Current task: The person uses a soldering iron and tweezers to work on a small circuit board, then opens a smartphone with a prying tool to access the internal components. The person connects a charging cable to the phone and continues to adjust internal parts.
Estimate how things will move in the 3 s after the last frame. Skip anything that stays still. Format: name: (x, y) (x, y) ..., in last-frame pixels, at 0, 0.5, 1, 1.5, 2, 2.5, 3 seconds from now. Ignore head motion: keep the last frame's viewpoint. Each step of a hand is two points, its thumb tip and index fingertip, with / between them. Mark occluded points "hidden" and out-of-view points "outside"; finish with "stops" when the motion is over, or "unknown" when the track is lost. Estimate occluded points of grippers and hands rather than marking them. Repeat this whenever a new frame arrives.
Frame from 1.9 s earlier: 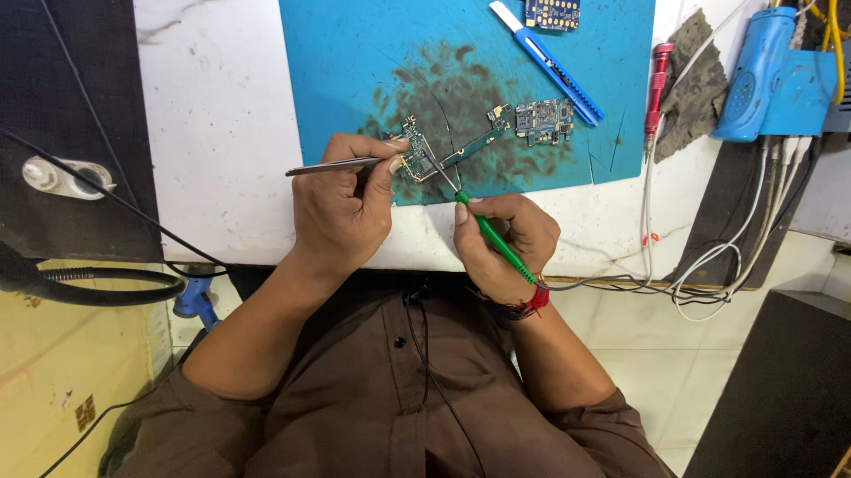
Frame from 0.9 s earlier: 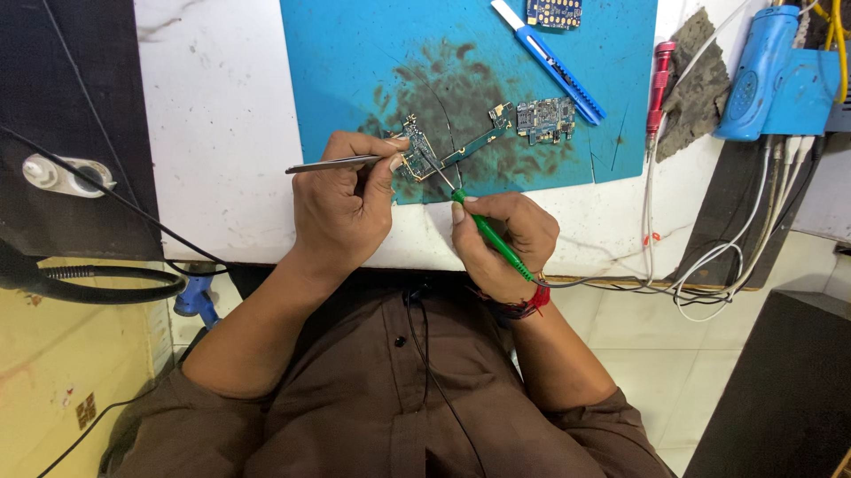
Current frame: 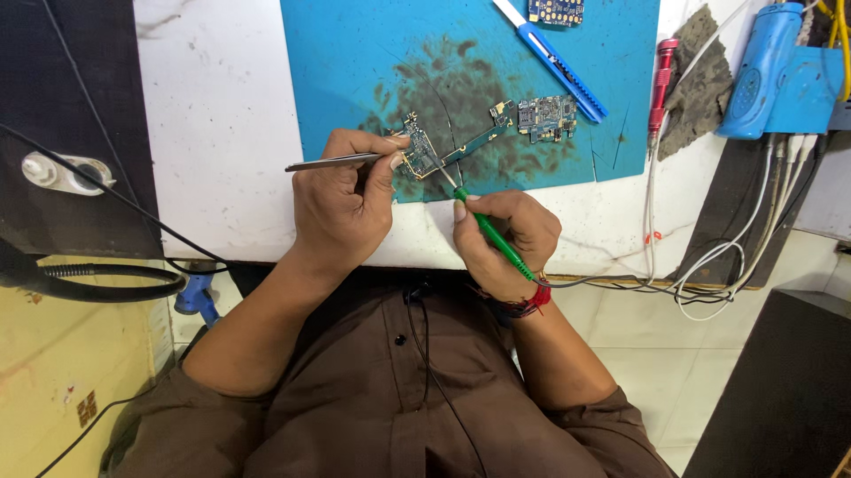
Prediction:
green-handled soldering iron: (479, 215) (476, 213) (486, 217) (551, 216) (546, 216) (788, 202) outside
metal tweezers: (346, 159) (344, 158) (348, 150) (362, 120) (349, 116) (327, 128) (339, 130)
L-shaped circuit board: (422, 153) (420, 151) (429, 144) (447, 123) (431, 119) (417, 126) (429, 128)
left hand: (396, 150)/(389, 148) (394, 151)/(388, 149) (394, 149)/(397, 138) (416, 122)/(404, 115) (401, 119)/(392, 113) (386, 127)/(381, 116) (399, 132)/(390, 121)
right hand: (464, 204)/(476, 205) (460, 198)/(475, 201) (468, 199)/(479, 201) (537, 198)/(544, 200) (534, 199)/(537, 200) (805, 203)/(803, 185) outside

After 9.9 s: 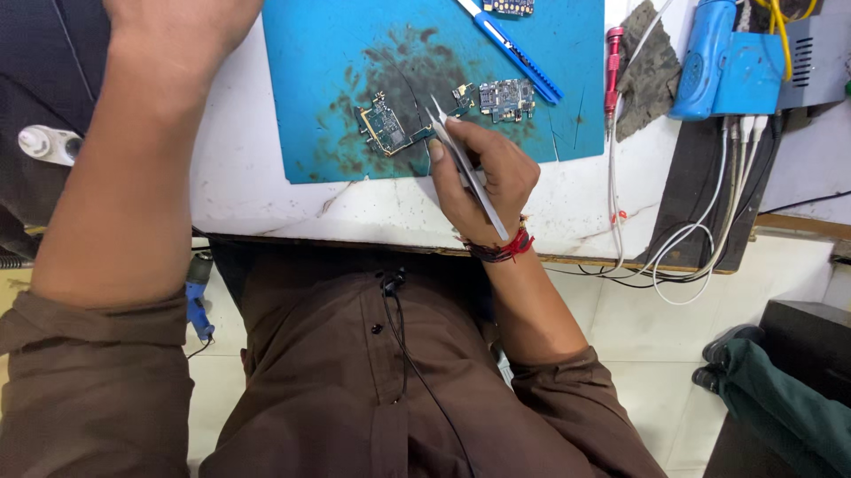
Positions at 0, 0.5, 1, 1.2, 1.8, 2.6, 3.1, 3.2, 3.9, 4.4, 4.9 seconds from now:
metal tweezers: (467, 169) (470, 161) (455, 179) (453, 178) (453, 180) (458, 175) (459, 170) (467, 173) (464, 156) (452, 175) (452, 179)
right hand: (440, 142)/(454, 123) (436, 146)/(445, 127) (419, 158)/(426, 151) (419, 159)/(427, 153) (420, 159)/(428, 155) (422, 152)/(431, 145) (425, 151)/(435, 141) (428, 157)/(442, 141) (437, 144)/(448, 118) (423, 160)/(426, 151) (424, 158)/(424, 149)

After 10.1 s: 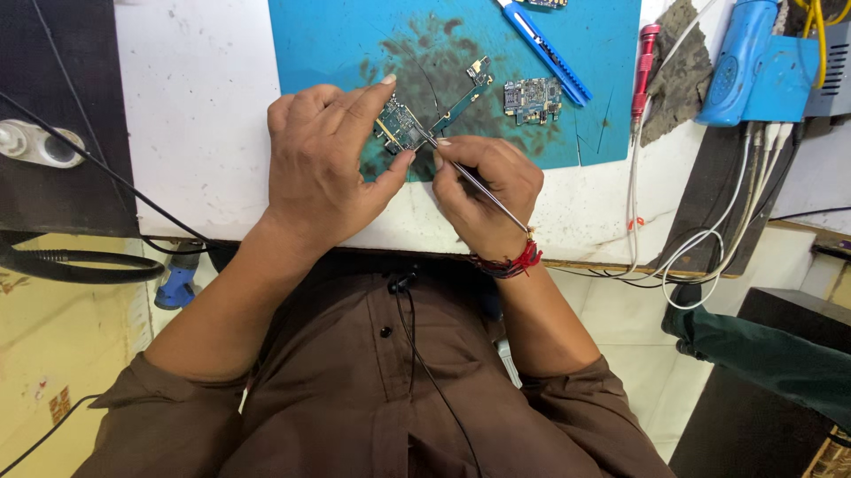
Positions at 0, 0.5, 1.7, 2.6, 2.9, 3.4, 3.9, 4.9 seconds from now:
left hand: (407, 157)/(389, 83) (409, 156)/(390, 82) (416, 161)/(402, 89) (417, 162)/(402, 90) stops

